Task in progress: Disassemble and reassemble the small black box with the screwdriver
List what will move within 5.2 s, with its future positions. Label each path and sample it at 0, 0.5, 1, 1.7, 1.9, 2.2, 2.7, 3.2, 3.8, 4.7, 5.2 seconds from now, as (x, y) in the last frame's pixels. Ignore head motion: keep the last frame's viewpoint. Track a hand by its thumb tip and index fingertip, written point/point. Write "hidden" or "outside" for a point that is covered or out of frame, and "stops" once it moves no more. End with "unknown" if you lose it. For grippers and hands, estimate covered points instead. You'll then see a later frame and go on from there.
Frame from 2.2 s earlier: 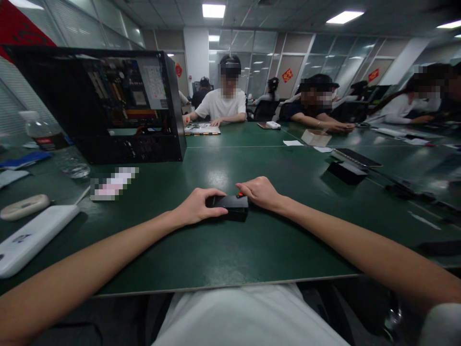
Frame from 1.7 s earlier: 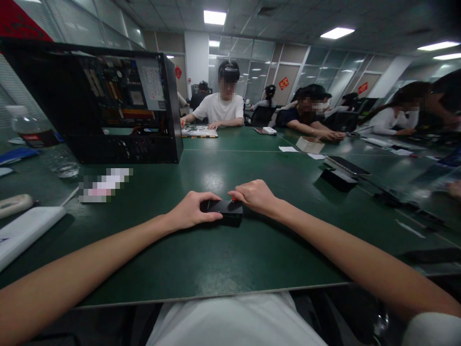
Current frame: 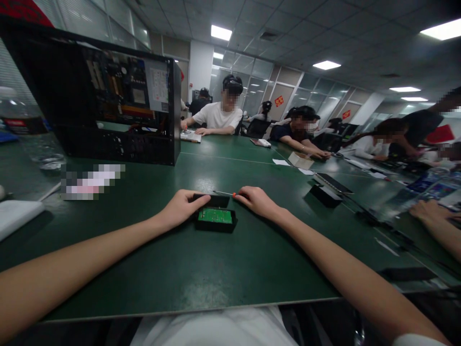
orange and black screwdriver: (235, 196) (228, 199) (222, 229) stops
small black box with circuit board: (216, 220) (216, 220) (216, 223) (366, 225) (356, 221) (358, 226) stops
flat black box lid: (213, 200) (203, 202) (201, 193) (224, 213) (225, 216) (226, 218) (228, 214) (234, 221) (361, 205) (355, 216) (352, 217)
left hand: (212, 199)/(213, 204) (202, 195)/(201, 196) (199, 186)/(198, 188) (220, 214)/(220, 207) (220, 215)/(221, 208) (220, 217)/(220, 214) (221, 218)/(221, 215) (222, 217)/(224, 217) (222, 221)/(225, 222) (223, 224)/(225, 227) (222, 227)/(226, 229)
right hand: (235, 196)/(238, 199) (227, 206)/(226, 201) (219, 232)/(212, 211) (360, 225)/(370, 221) (345, 219)/(353, 214) (275, 208)/(269, 194) (237, 214)/(225, 216) (238, 221)/(223, 218) (361, 207)/(362, 203) (357, 217)/(357, 218) (355, 214)/(355, 217)

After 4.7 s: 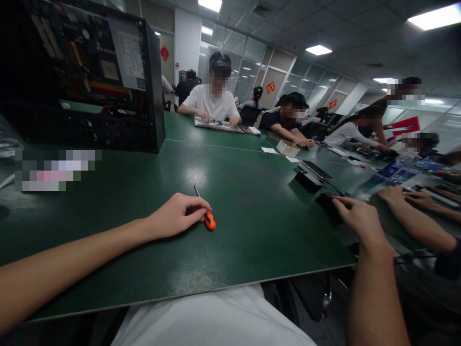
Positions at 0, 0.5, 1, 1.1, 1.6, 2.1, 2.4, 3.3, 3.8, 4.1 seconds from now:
orange and black screwdriver: (207, 216) (207, 216) (206, 216) (206, 217) (211, 211) (220, 204) (218, 200) (259, 174) (256, 176) (253, 177)
small black box with circuit board: (308, 183) (308, 183) (308, 183) (308, 183) (304, 181) (224, 196) (207, 210) (215, 219) stops
flat black box lid: (310, 177) (310, 177) (310, 177) (310, 177) (303, 175) (223, 188) (207, 201) (215, 209) stops
left hand: (208, 213)/(211, 215) (207, 215)/(211, 217) (196, 211)/(209, 208) (195, 210)/(207, 207) (199, 207)/(204, 207) (202, 206)/(208, 202) (201, 202)/(207, 197) (208, 219)/(211, 203) stops

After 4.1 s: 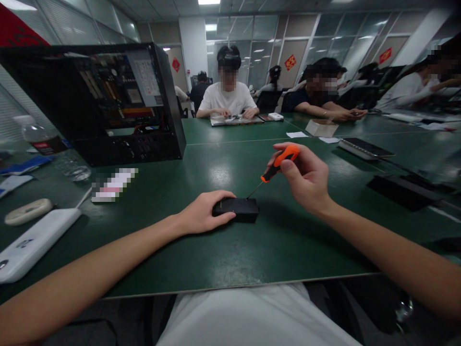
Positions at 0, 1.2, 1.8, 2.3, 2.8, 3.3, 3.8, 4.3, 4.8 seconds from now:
orange and black screwdriver: (274, 167) (259, 167) (261, 160) (261, 163) (252, 175) (251, 179) (251, 176) (254, 175) (257, 175)
right hand: (280, 162)/(276, 148) (251, 180)/(262, 136) (254, 175)/(266, 135) (258, 179)/(273, 134) (251, 192)/(261, 149) (246, 198)/(258, 152) (245, 197)/(254, 150) (247, 194)/(256, 153) (248, 188)/(255, 147)

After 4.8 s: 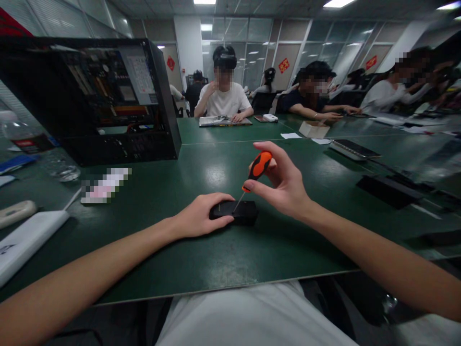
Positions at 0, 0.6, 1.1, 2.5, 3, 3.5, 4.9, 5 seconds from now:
orange and black screwdriver: (254, 175) (250, 175) (249, 177) (269, 172) (254, 185) (246, 192) (246, 185) (244, 192)
left hand: (232, 220)/(235, 203) (233, 221)/(235, 204) (234, 222)/(236, 205) (237, 221)/(237, 207) (236, 219)/(236, 206) (237, 220)/(238, 206) (226, 220)/(227, 202) (223, 220)/(224, 205)
right hand: (244, 188)/(252, 147) (246, 188)/(251, 149) (248, 187)/(252, 147) (268, 172)/(272, 153) (252, 182)/(252, 169) (241, 189)/(237, 178) (243, 182)/(251, 177) (242, 189)/(251, 184)

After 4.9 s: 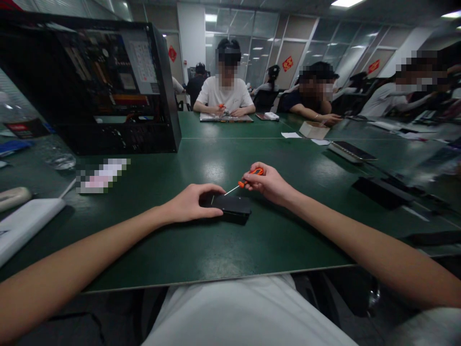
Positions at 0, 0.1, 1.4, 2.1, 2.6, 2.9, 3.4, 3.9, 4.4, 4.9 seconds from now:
orange and black screwdriver: (246, 181) (244, 187) (238, 189) (241, 187) (242, 184) (242, 181) (248, 188) stops
small black box with circuit board: (231, 213) (230, 214) (232, 207) (233, 207) (229, 203) (229, 203) (228, 203) (235, 194) (333, 151) (332, 161)
flat black box lid: (231, 203) (231, 203) (231, 197) (232, 196) (226, 178) (212, 180) (212, 186) (209, 191) (218, 194) (225, 196)
left hand: (225, 214)/(226, 197) (222, 214)/(223, 199) (224, 206)/(224, 194) (225, 205)/(226, 193) (215, 179)/(216, 183) (208, 173)/(206, 183) (209, 186)/(209, 181) (209, 186)/(209, 189) (213, 188)/(214, 189) (219, 189)/(222, 184)
right hand: (243, 178)/(251, 173) (242, 185)/(251, 180) (241, 189)/(232, 192) (243, 187)/(238, 191) (244, 183)/(239, 187) (243, 185)/(241, 184) (237, 202)/(230, 187) (236, 196)/(230, 180) (329, 152)/(340, 143) (316, 149)/(318, 146)

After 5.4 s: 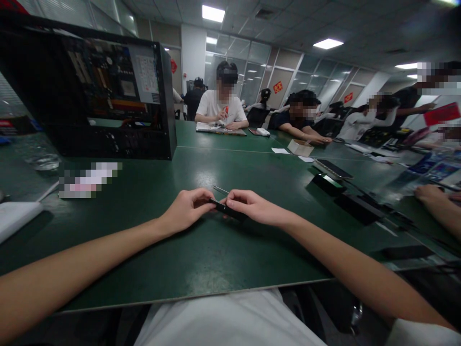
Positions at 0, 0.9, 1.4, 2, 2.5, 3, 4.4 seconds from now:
flat black box lid: (228, 210) (330, 176) stops
left hand: (216, 207)/(215, 204) (215, 207)/(219, 206) (215, 208)/(219, 209) (215, 211)/(219, 213) (215, 212)/(219, 215) (215, 214)/(220, 217) (215, 215)/(220, 219)
right hand: (223, 205)/(226, 211) (330, 177)/(333, 175) (323, 176)/(327, 176) (323, 177)/(327, 175) (320, 176)/(325, 174) (329, 184)/(333, 183) unknown

